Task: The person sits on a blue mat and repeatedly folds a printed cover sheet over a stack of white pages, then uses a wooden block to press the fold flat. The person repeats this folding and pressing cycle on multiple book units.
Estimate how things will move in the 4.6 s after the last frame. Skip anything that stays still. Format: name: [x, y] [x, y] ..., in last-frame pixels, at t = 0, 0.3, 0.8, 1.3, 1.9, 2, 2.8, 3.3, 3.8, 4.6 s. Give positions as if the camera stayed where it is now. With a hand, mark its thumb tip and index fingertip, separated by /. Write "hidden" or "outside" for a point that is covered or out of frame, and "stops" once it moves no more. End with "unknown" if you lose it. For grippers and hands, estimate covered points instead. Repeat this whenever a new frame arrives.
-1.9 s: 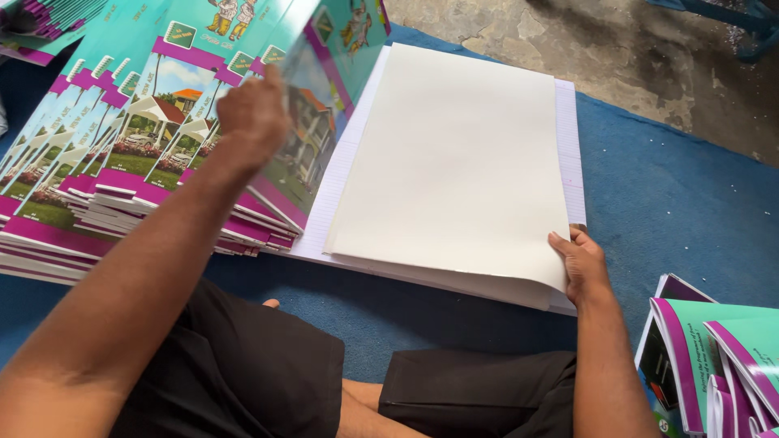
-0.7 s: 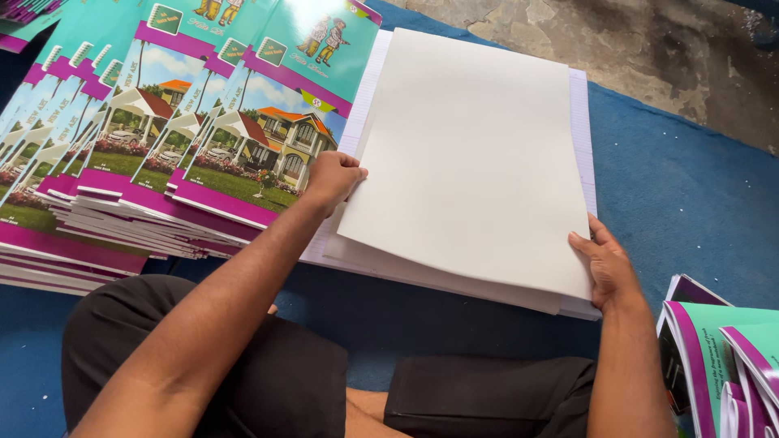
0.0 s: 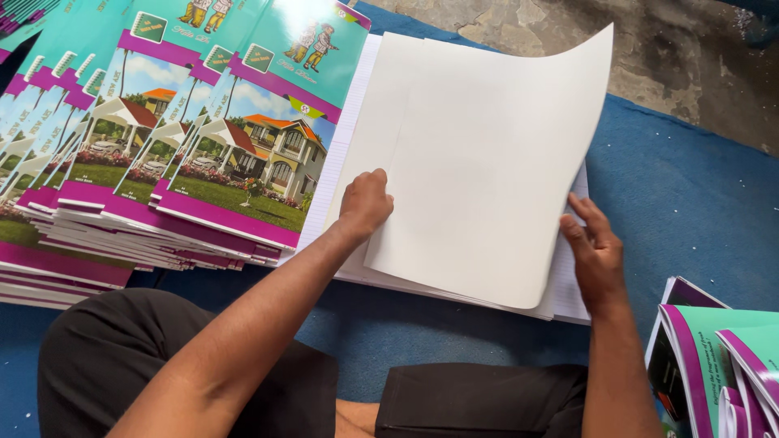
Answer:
teal and purple printed cover sheet: [475, 176] [485, 173] [482, 150] [453, 147] [450, 154] [446, 155] [447, 155] [452, 151] [450, 149] [448, 157]
left hand: [388, 196]/[381, 188] [391, 195]/[403, 173] [436, 160]/[415, 181] [420, 167]/[414, 176] [401, 165]/[383, 161] [401, 165]/[383, 158] [388, 161]/[390, 158] [420, 173]/[418, 164] [428, 217]/[426, 165] [427, 222]/[441, 153]
right hand: [561, 217]/[571, 195] [513, 225]/[536, 191] [439, 237]/[452, 199] [452, 176]/[455, 162] [443, 171]/[478, 127] [442, 172]/[475, 129] [434, 175]/[467, 134] [433, 177]/[464, 141] [439, 175]/[462, 142] [567, 229]/[583, 211]

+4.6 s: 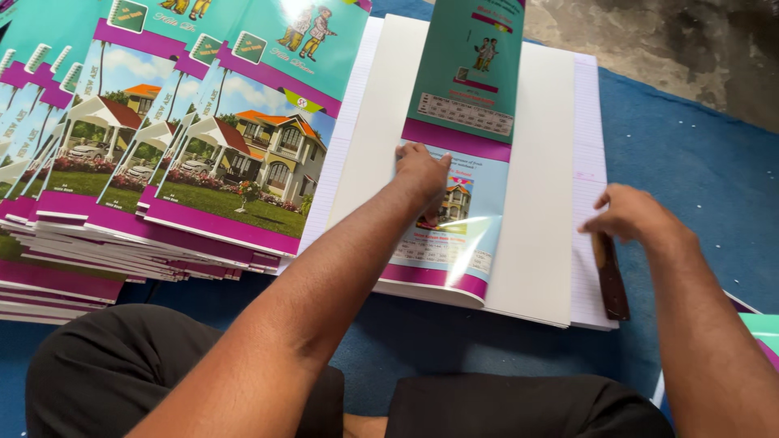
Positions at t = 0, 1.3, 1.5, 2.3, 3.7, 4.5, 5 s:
brown wooden block: [610, 275] [488, 182] [495, 151] [516, 49] [501, 107] [491, 256] [491, 298]
left hand: [433, 226]/[448, 150] [427, 227]/[446, 152] [421, 226]/[442, 153] [426, 205]/[439, 152] [417, 224]/[439, 152] stops
right hand: [582, 231]/[599, 211] [500, 199]/[490, 173] [507, 172]/[500, 145] [524, 75]/[529, 53] [503, 133]/[502, 112] [492, 264]/[475, 243] [491, 298]/[467, 280]

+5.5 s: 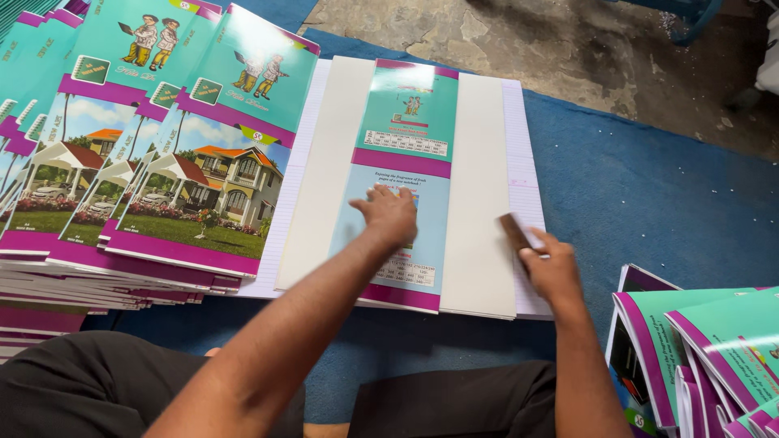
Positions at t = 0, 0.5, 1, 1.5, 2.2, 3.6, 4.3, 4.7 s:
brown wooden block: [517, 240] [543, 250] [549, 270] stops
teal and purple printed cover sheet: [399, 178] [395, 178] [356, 155] [305, 135] [242, 152] stops
teal and purple printed cover sheet: [475, 189] [475, 189] [475, 189] [475, 189] [475, 189] [411, 178] [435, 196] [435, 189]
left hand: [405, 221]/[400, 186] [439, 238]/[420, 194] [393, 180]/[385, 184] [308, 124]/[299, 130] [182, 161]/[171, 149] [318, 209]/[307, 196] [347, 217]/[343, 201] [350, 217]/[350, 209]
right hand: [525, 255]/[528, 231] [530, 260]/[543, 247] [478, 264]/[527, 266] [476, 265]/[533, 260] [504, 257]/[531, 248] [531, 237]/[529, 233] [532, 236]/[544, 206] [468, 241]/[501, 196]

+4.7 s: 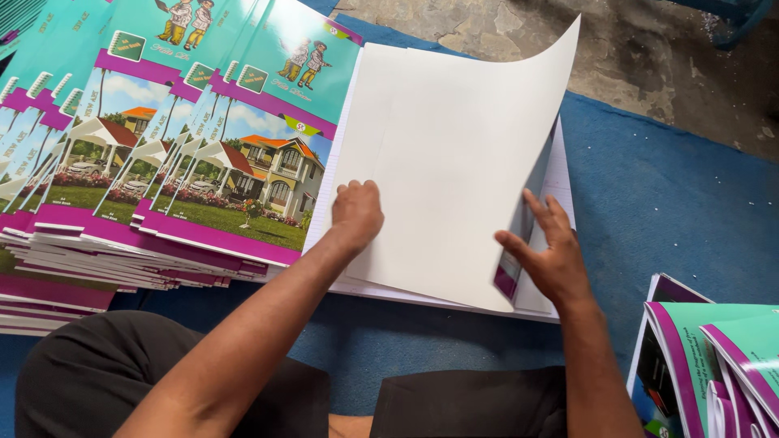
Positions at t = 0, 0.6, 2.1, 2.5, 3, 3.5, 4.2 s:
teal and purple printed cover sheet: [469, 183] [462, 156] [432, 162] [429, 159] [427, 161] [427, 156] [431, 157]
left hand: [368, 206]/[369, 198] [415, 183]/[400, 192] [376, 179]/[376, 173] [375, 178]/[375, 172] [379, 171]/[383, 160] [403, 187]/[406, 180] [404, 220]/[407, 180]
right hand: [494, 238]/[528, 194] [427, 226]/[437, 204] [428, 175]/[459, 137] [423, 175]/[455, 138] [420, 177]/[453, 141] [422, 176]/[451, 144] [435, 178]/[460, 140]

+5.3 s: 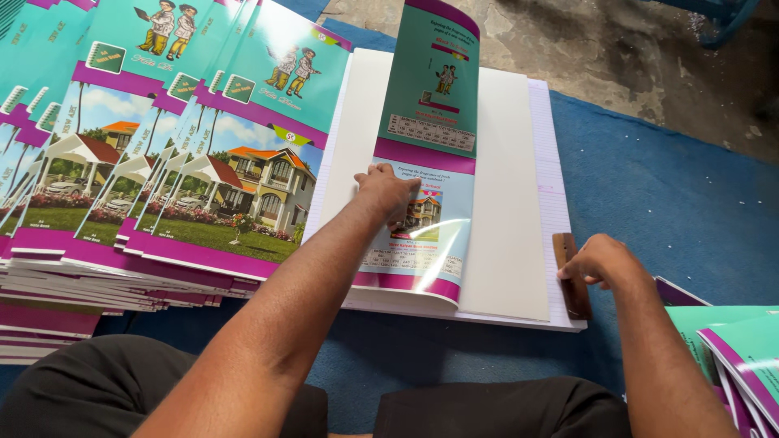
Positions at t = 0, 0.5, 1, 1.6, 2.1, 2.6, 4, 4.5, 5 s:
brown wooden block: [571, 276] [486, 202] [461, 163] [467, 99] [475, 65] [477, 66] [455, 200] [454, 279] [466, 279]
left hand: [394, 228]/[420, 180] [393, 226]/[421, 180] [391, 218]/[418, 175] [408, 198]/[416, 175] [403, 205]/[413, 175] [400, 207]/[412, 176] [394, 197]/[412, 171] [378, 221]/[411, 172] [389, 205]/[395, 188]
right hand: [560, 274]/[579, 265] [500, 215]/[486, 188] [476, 180]/[466, 157] [480, 120]/[476, 97] [483, 85]/[487, 64] [484, 89]/[488, 68] [464, 214]/[451, 192] [465, 286]/[440, 267] [475, 287]/[454, 265]

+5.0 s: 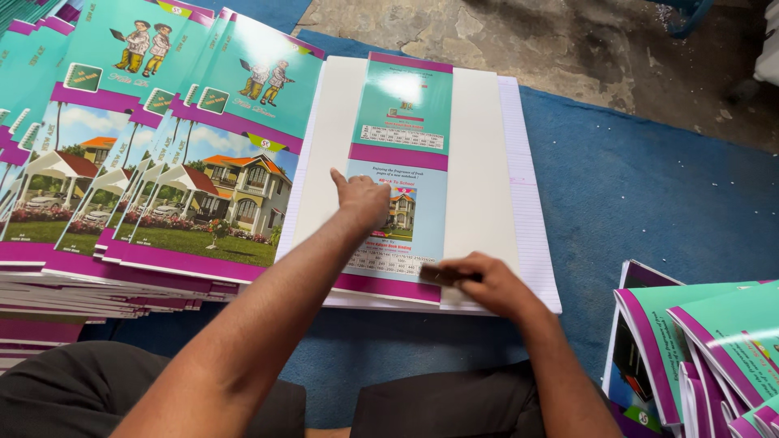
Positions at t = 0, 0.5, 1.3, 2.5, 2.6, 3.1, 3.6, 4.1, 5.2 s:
brown wooden block: [447, 275] [539, 263] [512, 278] stops
teal and purple printed cover sheet: [397, 172] [389, 172] [353, 155] [232, 157] stops
teal and purple printed cover sheet: [475, 189] [475, 189] [475, 189] [475, 189] [475, 189] [475, 189] [412, 180] stops
left hand: [376, 207]/[382, 191] [445, 254]/[416, 198] [369, 201]/[365, 166] [161, 185]/[140, 154] [169, 183]/[147, 151] [304, 222]/[295, 208] [306, 219]/[298, 210] [299, 217]/[298, 214] [297, 210]/[292, 204]
right hand: [463, 284]/[441, 263] [536, 263]/[546, 247] [477, 257]/[515, 255] [477, 262]/[529, 244] [478, 261]/[527, 249] [478, 261]/[531, 246] [502, 252]/[531, 244] [519, 250]/[528, 238] [509, 252]/[519, 237]

